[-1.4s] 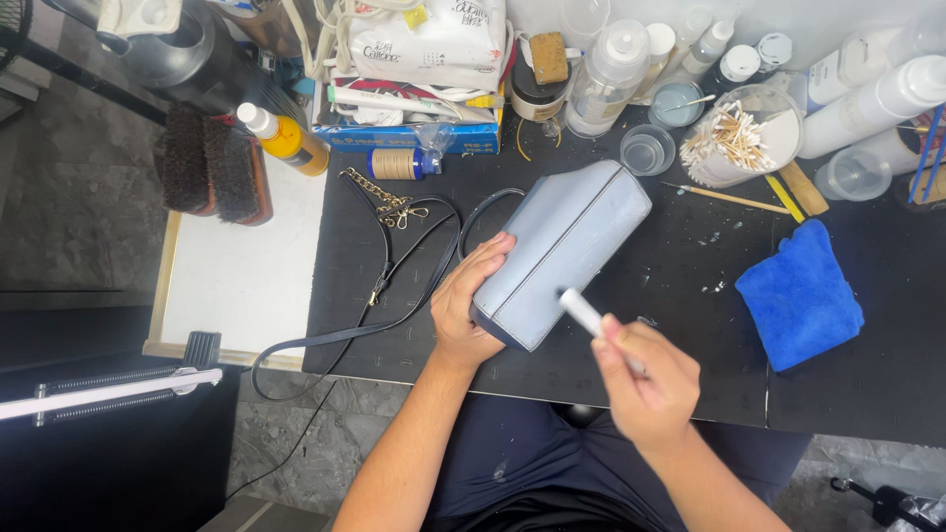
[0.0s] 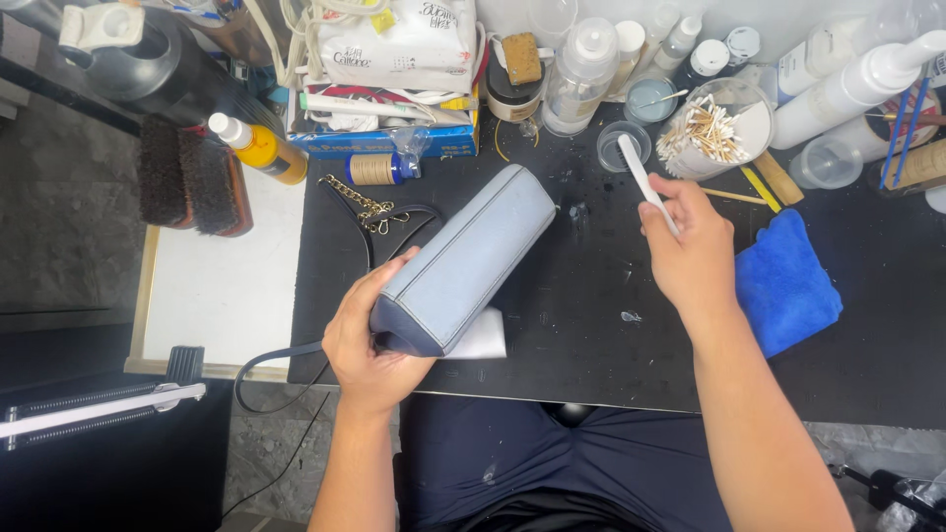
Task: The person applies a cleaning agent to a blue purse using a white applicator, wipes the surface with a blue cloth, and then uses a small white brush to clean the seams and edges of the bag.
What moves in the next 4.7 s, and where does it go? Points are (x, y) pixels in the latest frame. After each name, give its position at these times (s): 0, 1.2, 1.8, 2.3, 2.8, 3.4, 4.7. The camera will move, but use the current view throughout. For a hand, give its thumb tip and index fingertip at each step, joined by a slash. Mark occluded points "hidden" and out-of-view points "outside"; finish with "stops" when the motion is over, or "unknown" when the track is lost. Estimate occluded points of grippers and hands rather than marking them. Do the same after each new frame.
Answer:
light blue purse: (464, 260) (513, 234) (514, 237) (510, 228) (514, 239) (526, 247) (525, 256)
small white brush: (650, 192) (629, 220) (622, 236) (570, 310) (579, 310) (637, 221) (592, 307)
left hand: (448, 312)/(397, 260) (502, 290)/(458, 227) (509, 301)/(458, 241) (501, 295)/(447, 234) (508, 296)/(458, 240) (517, 303)/(473, 248) (505, 308)/(481, 246)
right hand: (646, 208)/(653, 184) (630, 228)/(627, 209) (623, 243)/(619, 229) (570, 326)/(571, 304) (574, 318)/(577, 299) (632, 227)/(633, 206) (590, 318)/(591, 301)

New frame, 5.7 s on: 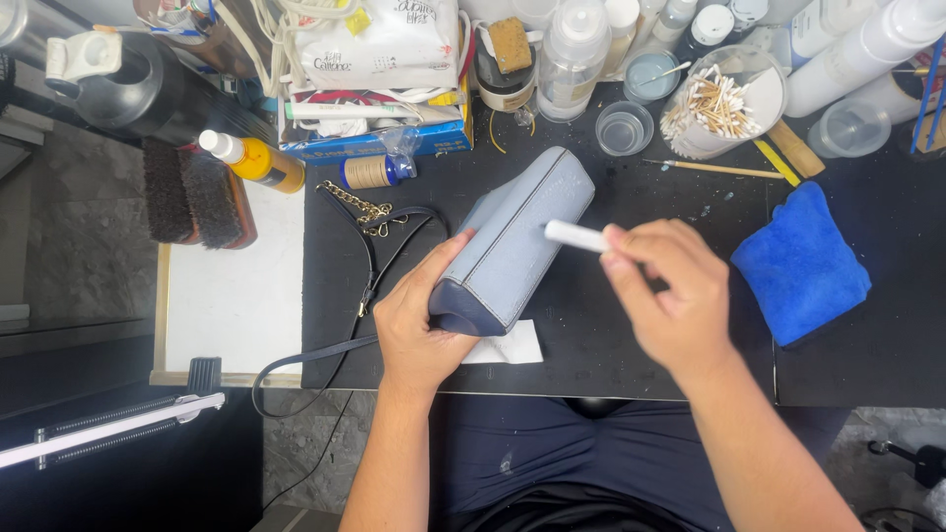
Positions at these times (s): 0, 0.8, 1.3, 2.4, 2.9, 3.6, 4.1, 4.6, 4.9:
light blue purse: (513, 241) (509, 238) (509, 241) (518, 261) (526, 259) (524, 260) (524, 255) stops
small white brush: (615, 247) (563, 319) (580, 294) (631, 238) (636, 227) (604, 268) (625, 228) (629, 229) (577, 320)
left hand: (496, 302)/(461, 237) (498, 297)/(453, 233) (498, 297)/(453, 243) (511, 311)/(471, 269) (520, 312)/(478, 271) (518, 305)/(480, 271) (519, 304)/(479, 270) (516, 301)/(477, 269) (508, 293)/(466, 265)
right hand: (609, 255)/(614, 239) (558, 331)/(563, 309) (573, 302)/(577, 283) (627, 248)/(631, 226) (627, 230)/(634, 222) (599, 276)/(604, 259) (622, 234)/(623, 224) (626, 234)/(628, 220) (566, 328)/(572, 309)

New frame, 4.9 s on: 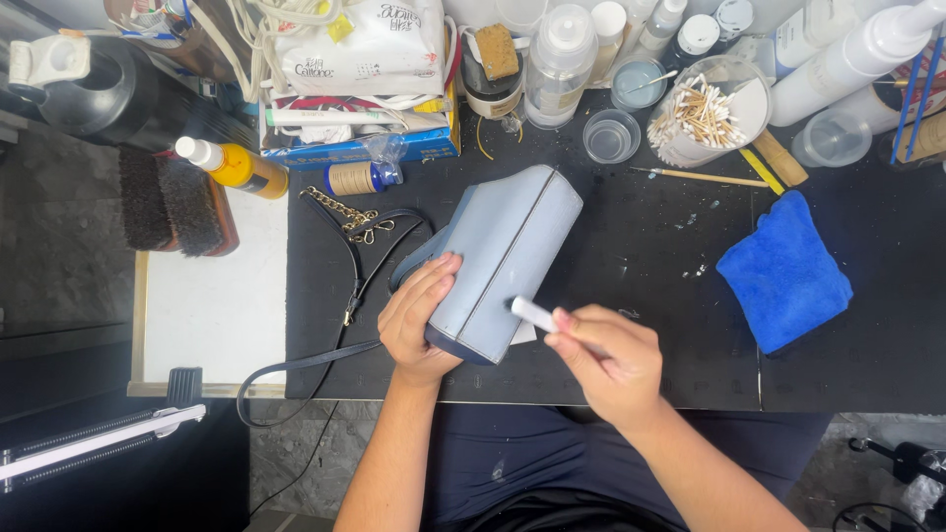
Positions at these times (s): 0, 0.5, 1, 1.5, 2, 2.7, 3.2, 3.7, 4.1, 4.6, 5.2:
small white brush: (565, 330) (553, 350) (574, 322) (556, 356) (556, 361) (564, 348) (558, 353) (556, 354) (558, 353) (555, 360) (563, 348)
right hand: (554, 337)/(560, 318) (540, 353)/(546, 345) (566, 322)/(573, 312) (548, 357)/(552, 354) (545, 367)/(548, 344) (557, 359)/(553, 334) (554, 363)/(550, 340) (550, 362)/(548, 339) (552, 362)/(552, 342) (547, 365)/(551, 345) (557, 355)/(561, 335)

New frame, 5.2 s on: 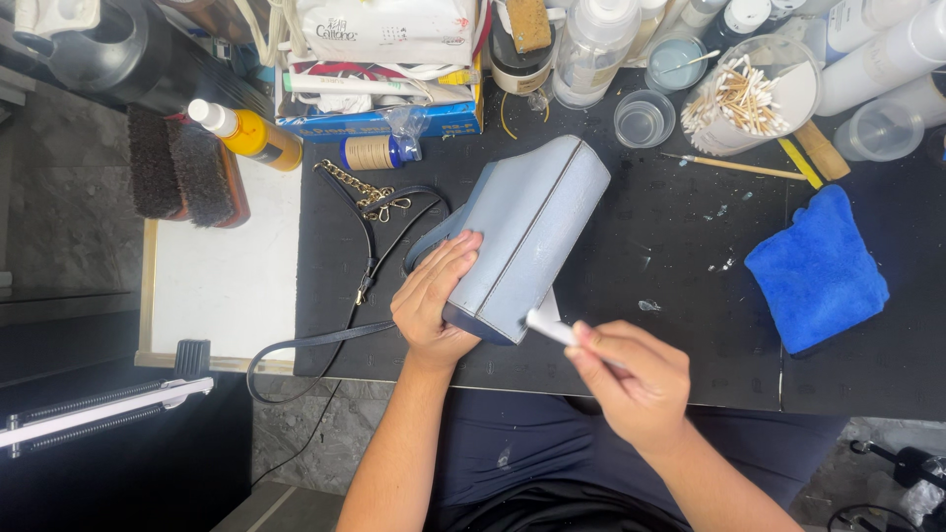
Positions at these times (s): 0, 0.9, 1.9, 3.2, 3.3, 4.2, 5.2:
small white brush: (581, 341) (577, 363) (601, 317) (595, 326) (579, 345) (592, 283) (671, 148)
right hand: (575, 349)/(580, 328) (565, 363)/(581, 356) (595, 324)/(601, 308) (585, 339)/(586, 321) (575, 351)/(576, 334) (593, 286)/(598, 281) (671, 159)/(677, 140)

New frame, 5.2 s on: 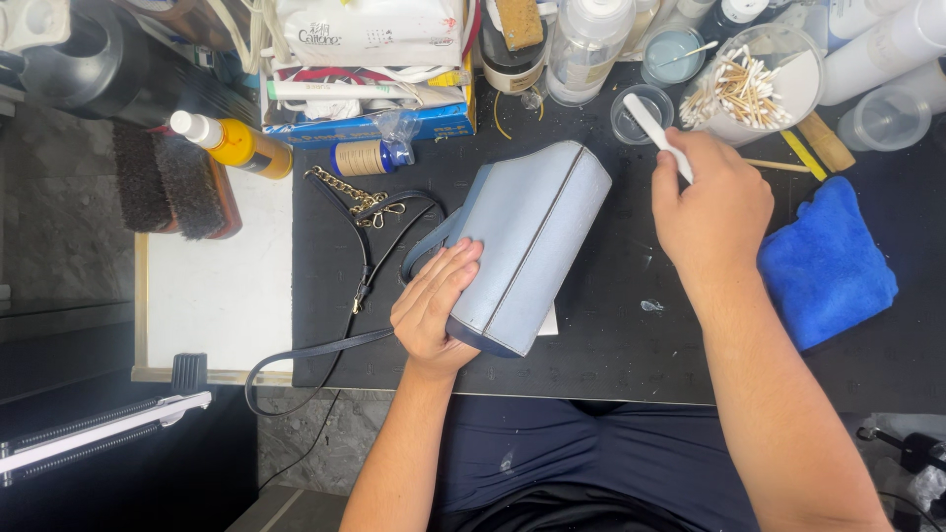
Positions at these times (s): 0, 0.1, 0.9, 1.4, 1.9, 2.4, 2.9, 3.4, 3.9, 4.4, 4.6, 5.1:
small white brush: (665, 145) (667, 138) (580, 326) (597, 277) (583, 297) (558, 340) (568, 325) (545, 350) (546, 346) (602, 237) (545, 348) (589, 304)
right hand: (665, 156)/(671, 136) (668, 157)/(671, 138) (586, 321)/(586, 303) (596, 278)/(597, 281) (586, 308)/(586, 294) (561, 324)/(569, 329) (566, 322)/(567, 320) (549, 347)/(547, 332) (545, 345)/(549, 331) (602, 241)/(603, 238) (543, 355)/(547, 337) (580, 316)/(580, 299)

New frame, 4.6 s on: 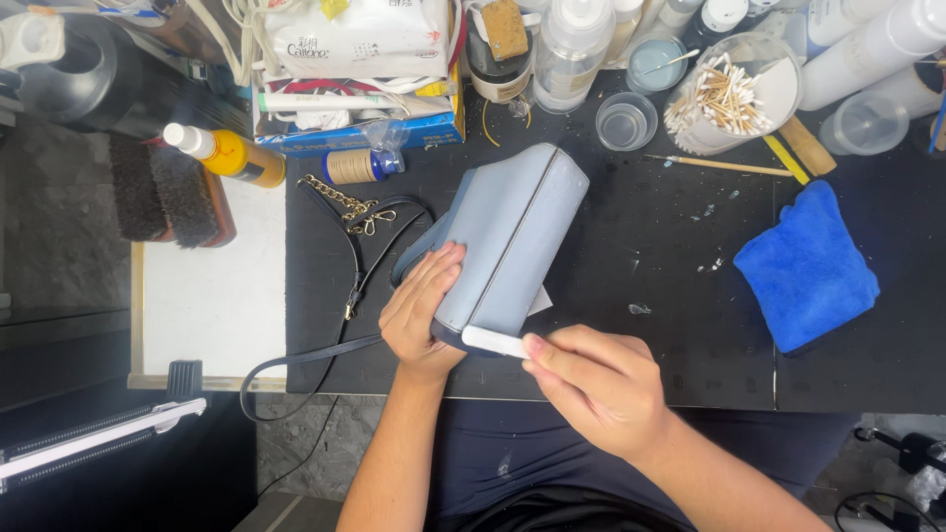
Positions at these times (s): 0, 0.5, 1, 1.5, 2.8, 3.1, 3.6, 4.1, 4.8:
small white brush: (535, 350) (581, 306) (627, 219) (617, 229) (586, 288) (561, 338) (696, 241) stops
blue microfiber cloth: (806, 267) (806, 267) (806, 267) (806, 267) (806, 267) (806, 267) (806, 267) (812, 261) (560, 188)
right hand: (532, 357)/(536, 339) (570, 318)/(569, 301) (623, 229)/(624, 213) (612, 242)/(613, 227) (578, 298)/(581, 276) (564, 353)/(562, 329) (706, 262)/(699, 247) (806, 279)/(846, 246) (551, 224)/(577, 148)

